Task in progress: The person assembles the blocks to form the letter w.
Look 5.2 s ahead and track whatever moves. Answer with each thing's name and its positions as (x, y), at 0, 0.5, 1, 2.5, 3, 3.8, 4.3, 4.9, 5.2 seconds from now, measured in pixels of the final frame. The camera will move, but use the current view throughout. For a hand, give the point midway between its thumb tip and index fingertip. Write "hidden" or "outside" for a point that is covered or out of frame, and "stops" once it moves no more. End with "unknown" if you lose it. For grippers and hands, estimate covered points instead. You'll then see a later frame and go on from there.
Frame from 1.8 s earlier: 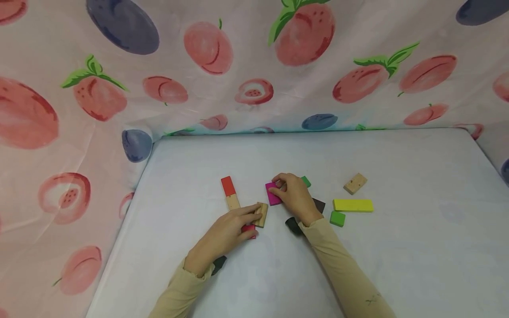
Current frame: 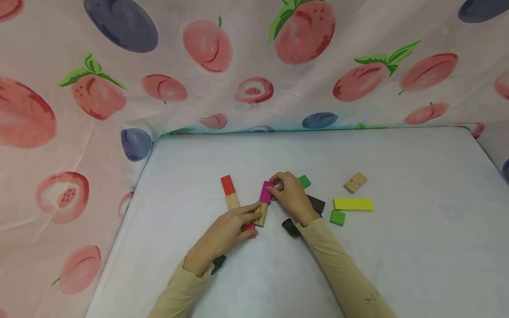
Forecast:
left hand: (261, 223) (261, 223) (261, 223) (267, 204) stops
right hand: (269, 187) (268, 186) (268, 186) (286, 174) (294, 175) (302, 177) (304, 181) (300, 180) (297, 178)

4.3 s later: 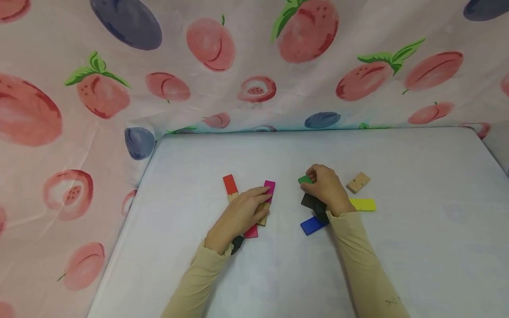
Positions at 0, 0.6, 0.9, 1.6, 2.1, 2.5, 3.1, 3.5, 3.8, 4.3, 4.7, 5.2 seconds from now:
dark green square block: (305, 180) (302, 179) (299, 177) (288, 177) (281, 175) (278, 175) stops
right hand: (306, 181) (303, 179) (300, 178) (289, 176) (282, 175) (278, 176) (276, 177) (276, 177) (276, 177) (278, 178) (283, 181) (293, 184)

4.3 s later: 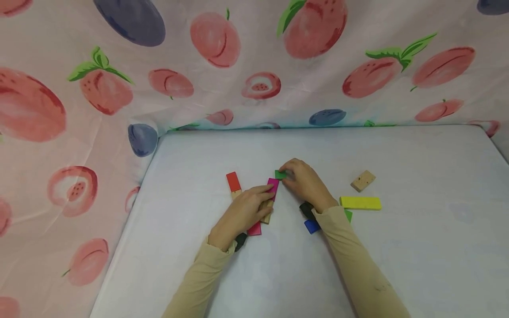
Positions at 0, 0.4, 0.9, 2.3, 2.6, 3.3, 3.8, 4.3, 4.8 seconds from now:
dark brown rectangular block: (312, 200) (312, 200) (312, 200) (315, 199) (315, 201) (313, 199) (311, 197) (304, 194) (297, 191)
right hand: (282, 177) (287, 179) (297, 183) (319, 198) (318, 201) (316, 199) (313, 196) (306, 193) (298, 189)

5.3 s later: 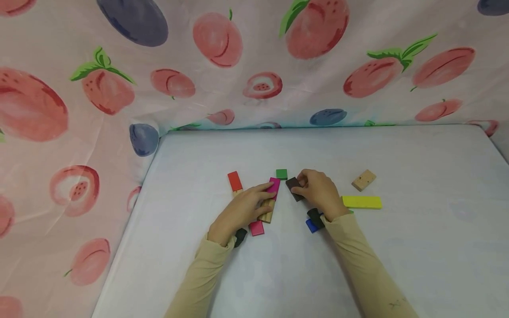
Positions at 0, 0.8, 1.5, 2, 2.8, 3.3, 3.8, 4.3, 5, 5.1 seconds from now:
right hand: (297, 186) (295, 185) (295, 185) (300, 185) (312, 199) (317, 209) (315, 215) (314, 219) stops

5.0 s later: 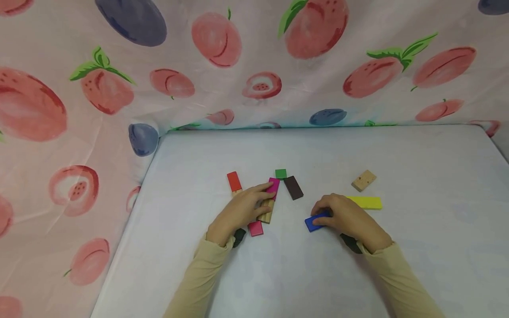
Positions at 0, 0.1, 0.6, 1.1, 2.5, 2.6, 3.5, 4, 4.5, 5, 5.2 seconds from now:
blue rectangular block: (317, 222) (317, 222) (317, 220) (317, 218) (312, 215) (312, 215) (304, 209) stops
right hand: (313, 220) (313, 220) (312, 218) (312, 215) (312, 212) (312, 212) (306, 206) stops

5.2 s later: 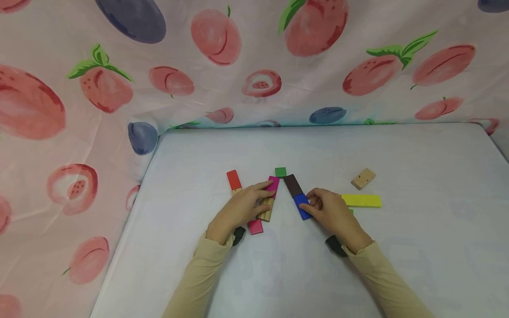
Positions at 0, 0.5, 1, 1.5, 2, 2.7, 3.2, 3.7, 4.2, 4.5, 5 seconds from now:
light green square block: (352, 212) (352, 212) (352, 212) (352, 212) (352, 212) (347, 214) (346, 214) (342, 216) (336, 219) (330, 221) (329, 222)
right hand: (306, 203) (308, 203) (320, 205) (332, 210) (338, 217) (344, 218) (344, 218) (339, 219) (333, 222) (329, 224) (327, 225)

